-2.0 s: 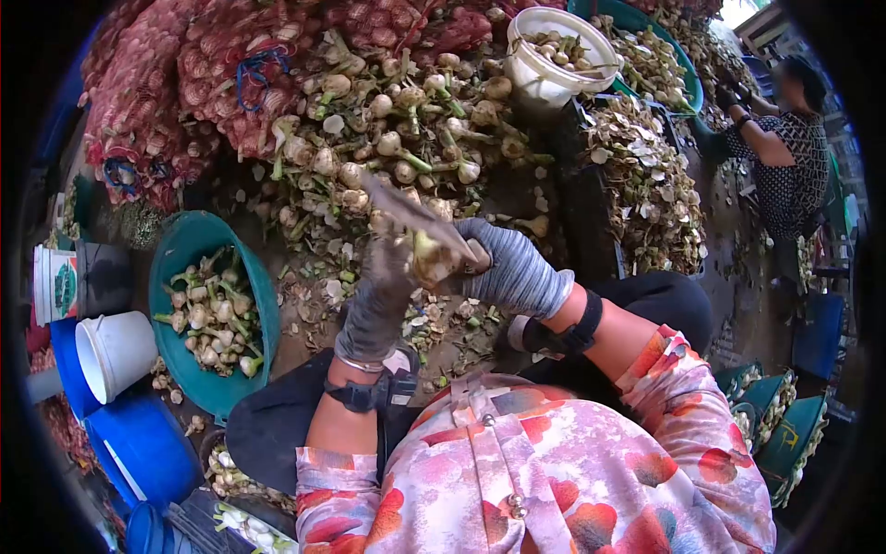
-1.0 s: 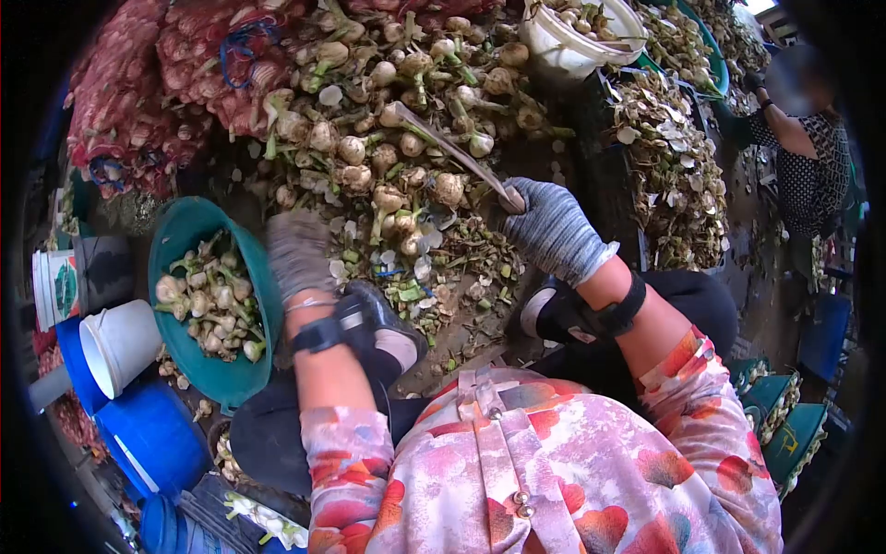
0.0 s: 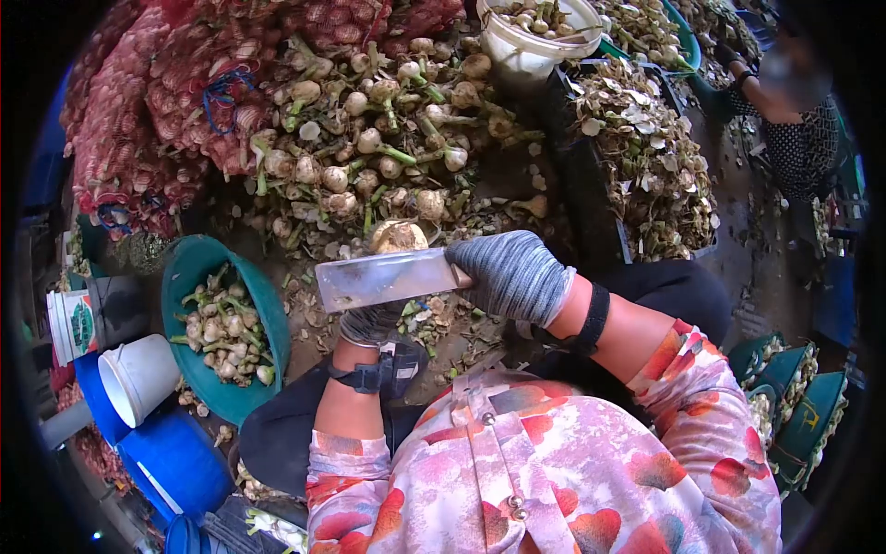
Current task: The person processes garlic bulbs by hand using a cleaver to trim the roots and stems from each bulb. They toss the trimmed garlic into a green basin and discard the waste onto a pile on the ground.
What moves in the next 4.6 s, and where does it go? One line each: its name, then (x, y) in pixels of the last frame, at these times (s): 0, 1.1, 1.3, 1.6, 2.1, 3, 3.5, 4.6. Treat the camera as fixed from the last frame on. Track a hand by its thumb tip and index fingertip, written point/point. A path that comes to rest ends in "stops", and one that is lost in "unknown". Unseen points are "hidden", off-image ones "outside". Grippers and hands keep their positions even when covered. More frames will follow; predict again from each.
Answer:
steel cleaver: (392, 277) (426, 179) (392, 243) (396, 264) (415, 188) (426, 199) (402, 224) (446, 198)
garlic bulb: (399, 240) (424, 263) (429, 276) (300, 299) (190, 320) hidden hidden hidden
garlic bulb: hidden hidden hidden hidden (363, 246) (391, 240) (404, 211) (391, 307)
left hand: (412, 276)/(403, 245) (418, 282)/(381, 230) (425, 282)/(411, 246) (417, 274)/(407, 248) (282, 266)/(274, 255) (411, 250)/(391, 242) (407, 241)/(397, 221) (439, 322)/(386, 266)
right hand: (468, 286)/(461, 266) (423, 278)/(436, 253) (431, 303)/(433, 255) (462, 284)/(465, 264) (458, 232)/(472, 221) (473, 240)/(475, 226) (469, 254)/(466, 231) (504, 225)/(502, 215)

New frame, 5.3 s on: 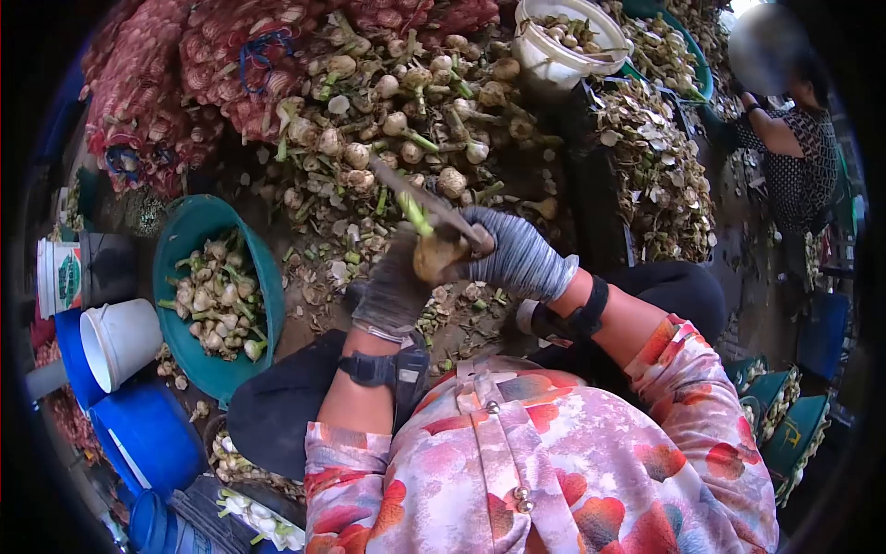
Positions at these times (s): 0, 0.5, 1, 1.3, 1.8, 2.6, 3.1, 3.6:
steel cleaver: (429, 204) (436, 223) (394, 254) (454, 214) (443, 160) (460, 205) (495, 130) (418, 237)
garlic bulb: (438, 258) (411, 255) (400, 262) (393, 267) (206, 270) hidden hidden hidden
garlic bulb: (420, 240) (420, 240) (420, 240) (420, 240) (420, 240) (451, 230) (444, 237) (426, 211)
left hand: (435, 261)/(434, 225) (419, 257)/(410, 233) (406, 262)/(399, 238) (372, 247)/(358, 228) (369, 222)/(374, 207) (462, 232)/(460, 223) (445, 247)/(425, 203) (435, 250)/(423, 221)
right hand: (449, 271)/(454, 229) (496, 248)/(500, 239) (468, 270)/(464, 251) (496, 246)/(499, 238) (482, 212)/(491, 205) (501, 231)/(508, 223) (480, 192)/(487, 213) (485, 257)/(488, 234)

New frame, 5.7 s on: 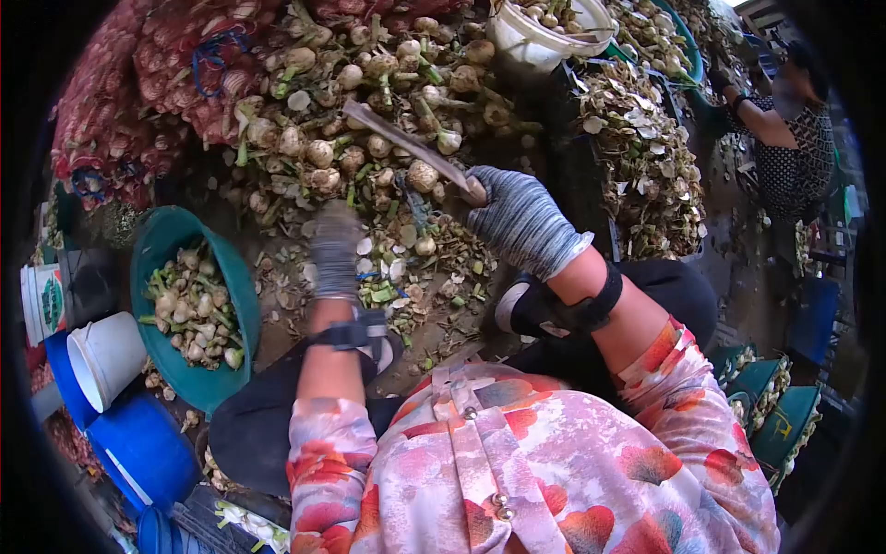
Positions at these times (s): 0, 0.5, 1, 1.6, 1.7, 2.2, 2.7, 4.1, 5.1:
steel cleaver: (410, 147) (436, 143) (381, 240) (394, 267) (442, 198) (426, 215) (450, 216) (383, 272) (523, 70)
garlic bulb: (425, 247) (433, 199) (398, 214) (398, 259) (401, 299) (403, 271) (350, 284) (375, 255) hidden
left hand: (339, 229)/(338, 219) (429, 228)/(419, 204) (413, 255)/(407, 223) (414, 286)/(402, 255) (423, 288)/(401, 250) (417, 261)/(412, 217) (380, 247)/(379, 231) (406, 273)/(395, 241) (372, 168)/(370, 158)
right hand: (454, 206)/(469, 196) (467, 202)/(481, 193) (453, 268)/(454, 241) (468, 266)/(462, 250) (472, 236)/(477, 226) (412, 270)/(414, 221) (486, 259)/(493, 241) (464, 283)/(459, 265) (494, 138)/(498, 147)

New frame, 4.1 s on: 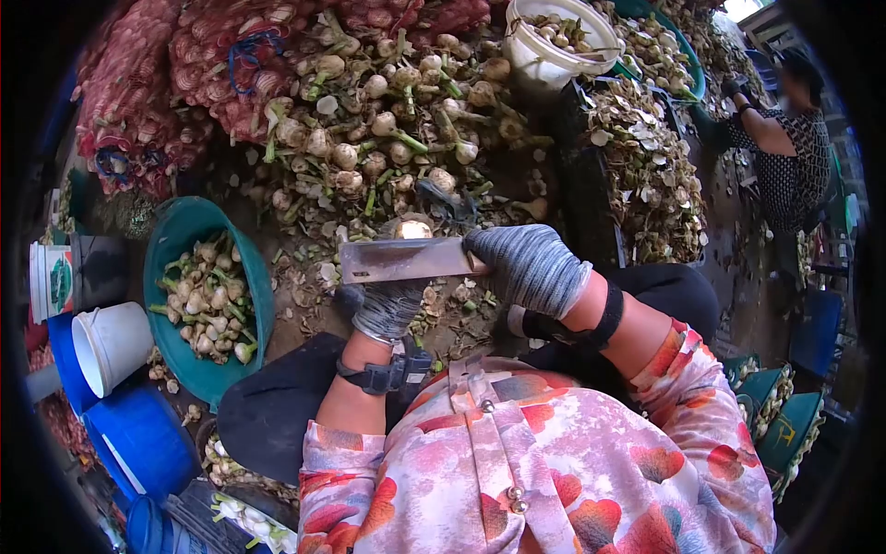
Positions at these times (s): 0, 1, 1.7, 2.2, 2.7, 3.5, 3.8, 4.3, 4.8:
steel cleaver: (408, 259) (538, 84) (449, 168) (476, 204) (481, 136) (394, 252) (396, 269) (484, 173) (457, 157)
large garlic bulb: (442, 180) (442, 180) (446, 233) (436, 235) (420, 243) (401, 214) (413, 229) (444, 277) (458, 235)
left hand: (426, 268)/(418, 235) (397, 170)/(395, 161) (455, 205)/(449, 197) (451, 252)/(445, 225) (317, 232)/(339, 217) (390, 248)/(380, 224) (417, 276)/(412, 247) (477, 319)/(440, 238) (488, 270)/(422, 199)
right hand: (483, 272)/(479, 256) (513, 142)/(515, 151) (495, 203)/(496, 192) (513, 232)/(512, 223) (466, 205)/(469, 213) (472, 263)/(466, 240) (469, 269)/(466, 253) (518, 205)/(519, 202) (472, 207)/(436, 228)

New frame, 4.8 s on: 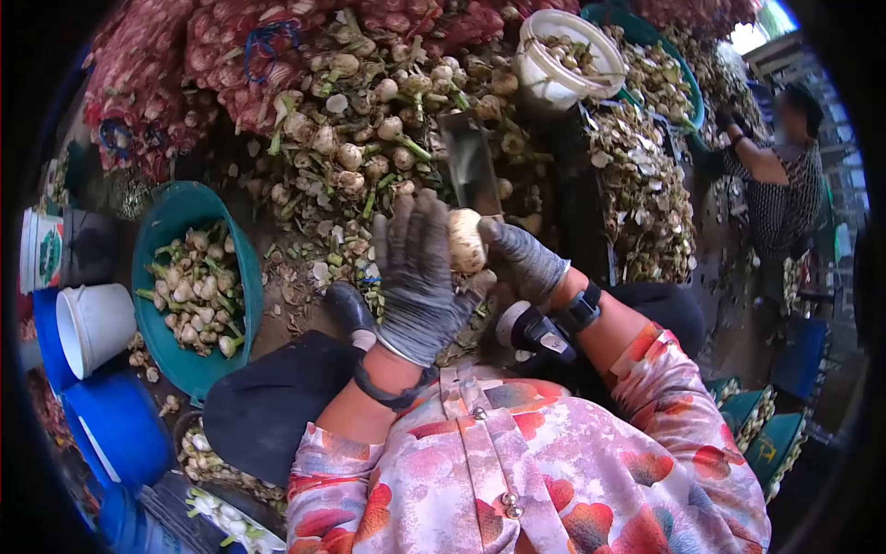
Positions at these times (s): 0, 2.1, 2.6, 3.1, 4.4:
steel cleaver: (471, 166) (492, 195) (566, 100) (451, 185) (419, 225)
large garlic bulb: (465, 241) (336, 241) hidden hidden hidden
garlic bulb: (457, 219) (457, 219) (457, 219) (443, 235) (407, 244)
left hand: (491, 278)/(436, 203) (245, 238)/(258, 214) (447, 210)/(437, 196) (444, 230)/(444, 210) (427, 252)/(420, 222)
right hand: (483, 215)/(442, 233) (529, 217)/(531, 219) (539, 151)/(533, 163) (498, 222)/(499, 207) (474, 262)/(476, 237)

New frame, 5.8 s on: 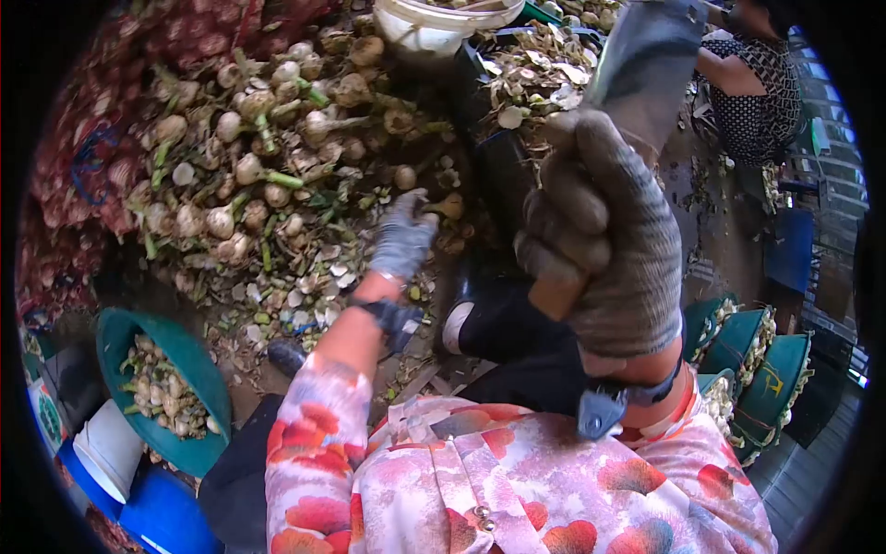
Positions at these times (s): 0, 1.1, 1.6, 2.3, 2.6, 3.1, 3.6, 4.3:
steel cleaver: (640, 90) (296, 395) (329, 275) (268, 357) (304, 326) (665, 93) (611, 29) (295, 290)
garlic bulb: (450, 206) (298, 322) (296, 372) (334, 346) (291, 356) hidden hidden hidden
garlic bulb: (404, 177) (404, 177) (404, 177) (404, 177) (404, 177) (404, 177) (378, 212) (332, 280)
left hand: (432, 216)/(421, 191) (324, 365)/(302, 333) (328, 381)/(280, 354) (349, 353)/(334, 313) (296, 362)/(288, 345) (225, 271)/(230, 254) (420, 185)/(412, 161) (343, 284)/(338, 265)
right hand: (615, 131)/(555, 125) (383, 377)/(367, 364) (401, 307)/(395, 291) (332, 411)/(318, 353) (380, 345)/(381, 318) (507, 204)/(464, 179) (542, 98)/(499, 122) (373, 314)/(369, 281)

